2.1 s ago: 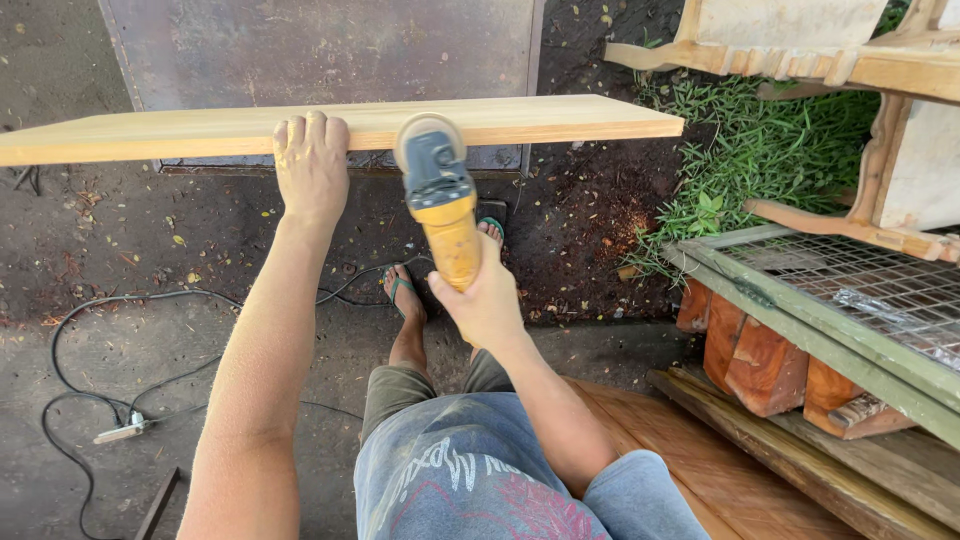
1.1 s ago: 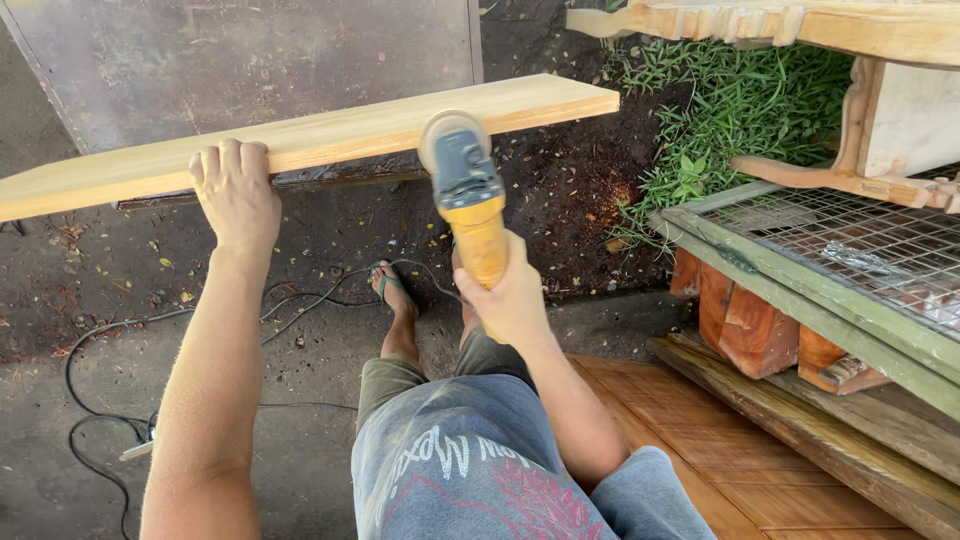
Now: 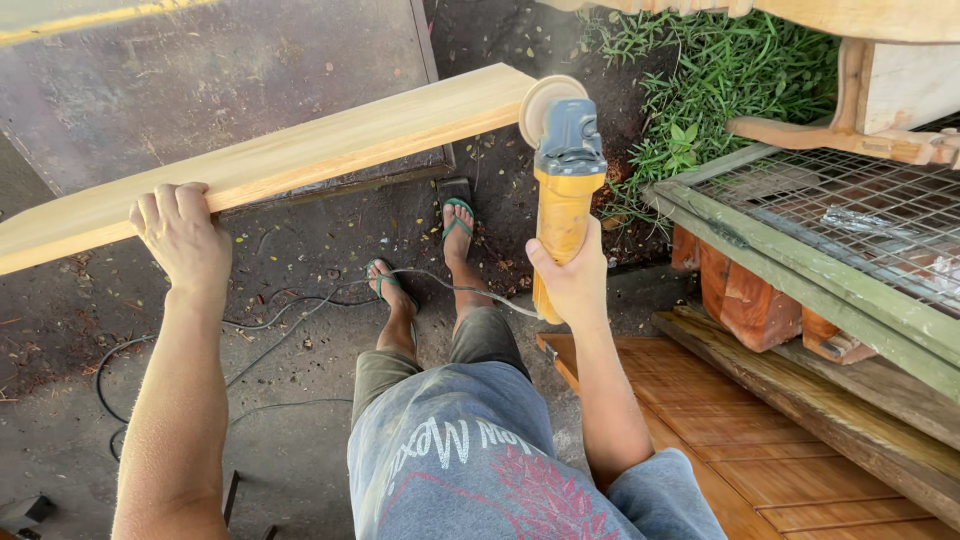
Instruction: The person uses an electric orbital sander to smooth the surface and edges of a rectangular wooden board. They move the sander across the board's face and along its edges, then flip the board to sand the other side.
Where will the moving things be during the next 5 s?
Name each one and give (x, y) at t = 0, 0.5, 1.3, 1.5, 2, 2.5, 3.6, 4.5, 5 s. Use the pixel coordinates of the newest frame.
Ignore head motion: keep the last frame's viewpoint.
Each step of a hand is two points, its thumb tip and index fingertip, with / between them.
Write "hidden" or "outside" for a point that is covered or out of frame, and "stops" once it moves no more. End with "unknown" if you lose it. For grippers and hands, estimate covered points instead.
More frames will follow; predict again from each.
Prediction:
light rectangular wooden board: (270, 160) (279, 154) (179, 165) (216, 148) (165, 185) (23, 254) outside (23, 231) outside
yellow corded electric sander: (566, 195) (537, 205) (605, 211) (550, 232) (350, 308) (1, 378) outside (101, 349) outside
left hand: (197, 219)/(201, 201) (191, 215)/(196, 201) (157, 182)/(153, 169) (142, 180)/(132, 169) (77, 219)/(23, 213) outside outside outside outside
right hand: (533, 244)/(567, 211) (515, 259)/(550, 221) (562, 263)/(590, 219) (516, 293)/(537, 244) (341, 375)/(354, 315) (38, 437)/(30, 393) outside (105, 395)/(124, 366) outside

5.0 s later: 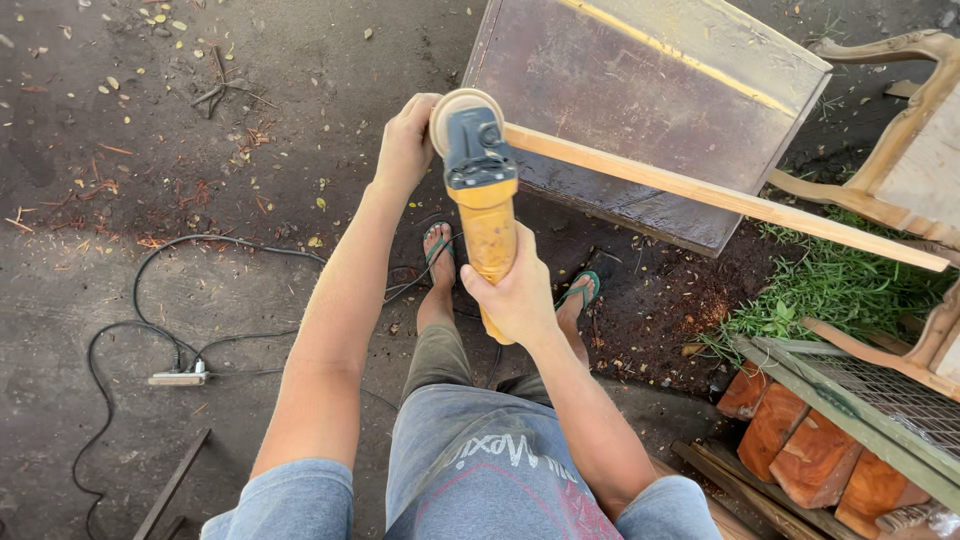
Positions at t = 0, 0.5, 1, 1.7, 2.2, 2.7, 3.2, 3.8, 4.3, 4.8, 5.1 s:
light rectangular wooden board: (675, 183) (677, 181) (680, 188) (676, 197) (681, 194) (697, 194) (716, 193) (695, 177) (775, 196) (727, 176) (743, 172)
yellow corded electric sander: (485, 214) (565, 247) (730, 297) (888, 359) (797, 339) (763, 303) (832, 322) (953, 327) (680, 234) (566, 186) (567, 190)
left hand: (438, 116)/(442, 101) (434, 117)/(444, 101) (443, 120)/(457, 113) (448, 148)/(455, 146) (507, 176)/(495, 140) (634, 182)/(637, 175) (619, 188)/(632, 186) (604, 181)/(620, 168) (527, 123)/(523, 86) (507, 102)/(510, 84) (500, 109)/(503, 86)
right hand: (466, 271)/(504, 222) (537, 299)/(575, 263) (691, 334)/(719, 313) (839, 374)/(863, 366) (768, 376)/(794, 347) (738, 348)/(771, 311) (807, 363)/(830, 334) (887, 350)/(919, 332) (651, 292)/(686, 245) (550, 247)/(586, 192) (559, 255)/(594, 199)

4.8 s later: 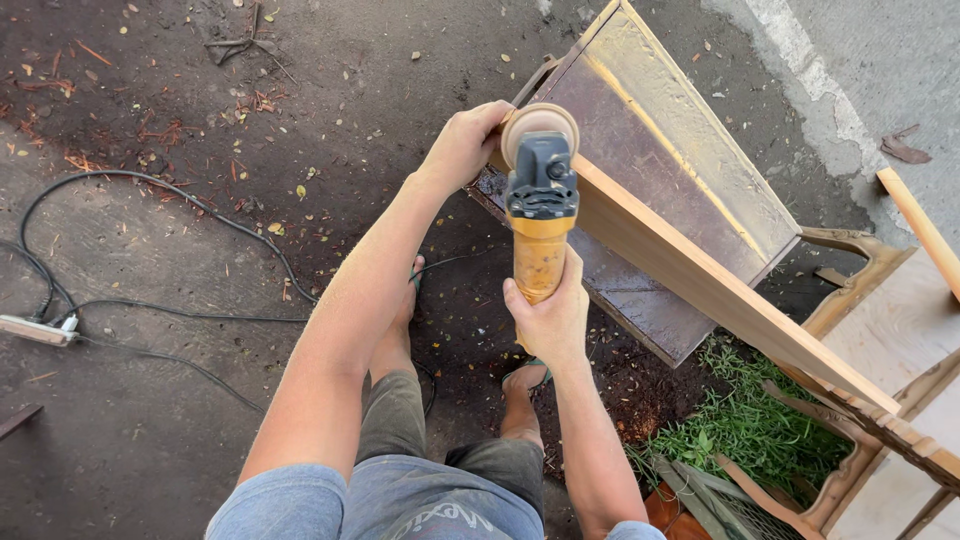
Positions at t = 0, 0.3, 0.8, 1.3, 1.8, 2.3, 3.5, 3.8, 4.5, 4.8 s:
light rectangular wooden board: (682, 267) (696, 269) (647, 244) (678, 289) (741, 309) (726, 305) (630, 293) (602, 264) (618, 275) (634, 282)
yellow corded electric sander: (540, 228) (539, 233) (675, 359) (788, 487) (752, 411) (789, 437) (725, 477) (631, 421) (672, 454) (762, 494)
left hand: (507, 135)/(515, 119) (498, 139)/(508, 119) (484, 115)/(494, 109) (566, 203)/(598, 180) (715, 289)/(729, 280) (680, 270)/(688, 273) (553, 305)/(584, 281) (546, 286)/(571, 261) (549, 288)/(574, 262) (541, 300)/(579, 267)
right hand: (508, 282)/(556, 240) (514, 293)/(562, 250) (643, 395)/(690, 374) (739, 486)/(772, 484) (721, 443)/(754, 426) (760, 466)/(787, 449) (689, 508)/(709, 488) (607, 461)/(634, 436) (652, 489)/(673, 469) (735, 510)/(748, 503)

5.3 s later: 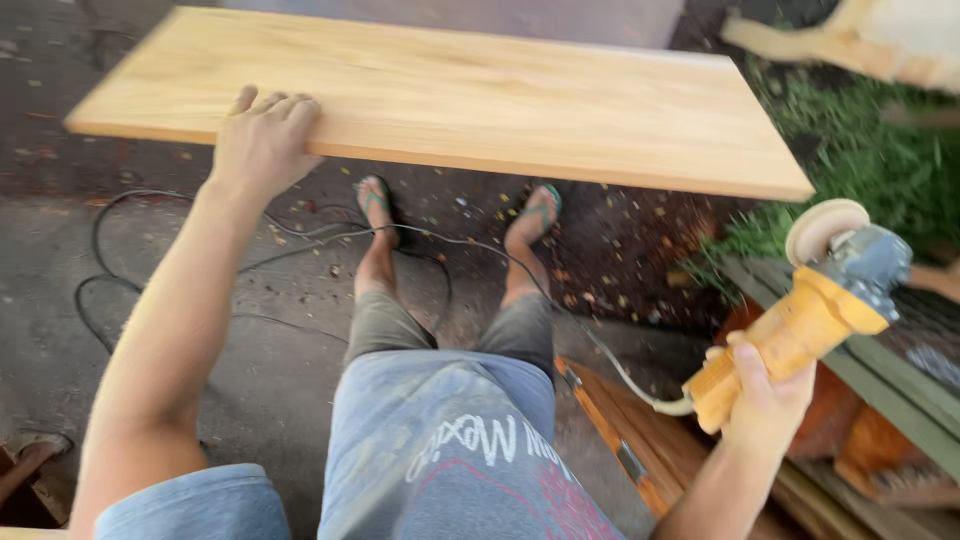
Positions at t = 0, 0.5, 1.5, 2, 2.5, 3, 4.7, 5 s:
light rectangular wooden board: (442, 98) (362, 85) (359, 56) (324, 45) (335, 43) (380, 51) hidden (119, 55)
yellow corded electric sander: (802, 320) (411, 224) (245, 184) (195, 176) (229, 189) (504, 294) (666, 415) (654, 422)
left hand: (302, 147)/(301, 112) (234, 86)/(178, 38) (236, 101)/(197, 71) (244, 107)/(200, 80) (219, 95)/(193, 75) (186, 73)/(159, 58) unknown
right hand: (742, 347)/(783, 318) (365, 293)/(406, 252) (218, 256)/(256, 210) (179, 242)/(218, 194) (208, 252)/(248, 207) (459, 322)/(489, 307) (611, 428)/(645, 395) (590, 429)/(607, 387)

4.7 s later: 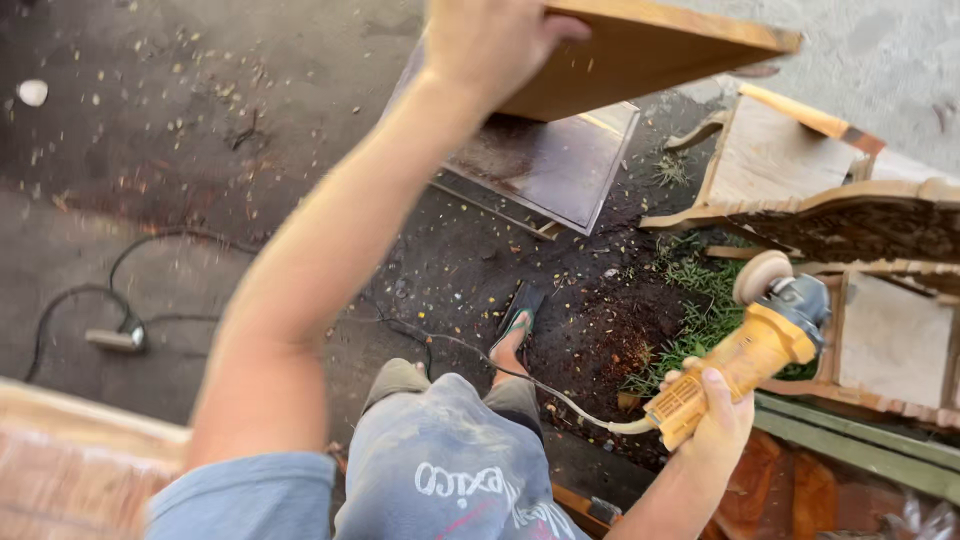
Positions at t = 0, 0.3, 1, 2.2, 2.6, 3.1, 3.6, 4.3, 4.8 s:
light rectangular wooden board: hidden (542, 57) (528, 151) (584, 139) (593, 138) (596, 131) (605, 129) (727, 152) (723, 154)
yellow corded electric sander: (750, 353) (752, 335) (699, 328) (543, 313) (565, 310) (557, 306) (597, 306) (767, 341) (712, 304)
right hand: (713, 376)/(726, 353) (704, 362)/(702, 339) (629, 347)/(646, 306) (507, 368)/(557, 322) (521, 361)/(566, 323) (517, 362)/(567, 320) (552, 363)/(604, 324) (710, 377)/(746, 354) (675, 357)/(725, 317)

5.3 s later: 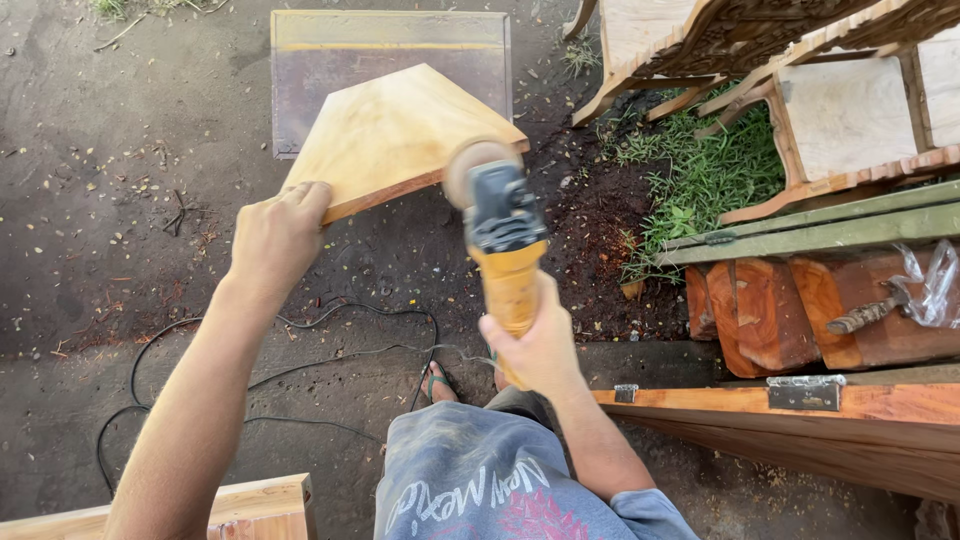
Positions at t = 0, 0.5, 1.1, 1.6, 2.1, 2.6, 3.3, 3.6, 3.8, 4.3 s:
light rectangular wooden board: (398, 135) (417, 133) (404, 134) (353, 143) (314, 164) (273, 165) (280, 147) (294, 139) (289, 129) (298, 130)
yellow corded electric sander: (507, 258) (536, 251) (581, 247) (580, 242) (527, 318) (257, 324) (376, 291) (525, 276) (488, 277) (243, 259)
left hand: (312, 211)/(317, 200) (327, 209)/(326, 191) (320, 207)/(317, 191) (274, 194)/(277, 188) (252, 193)/(210, 171) (246, 218)/(204, 194) (210, 213)/(180, 193) (216, 187)/(184, 172) (203, 166)/(170, 147) (207, 163)/(177, 141)
right hand: (486, 320)/(518, 270) (516, 311)/(548, 264) (547, 303)/(574, 265) (549, 283)/(562, 264) (494, 370)/(516, 328) (255, 399)/(281, 336) (356, 365)/(391, 310) (480, 330)/(516, 297) (447, 334)/(480, 299) (244, 329)/(264, 268)

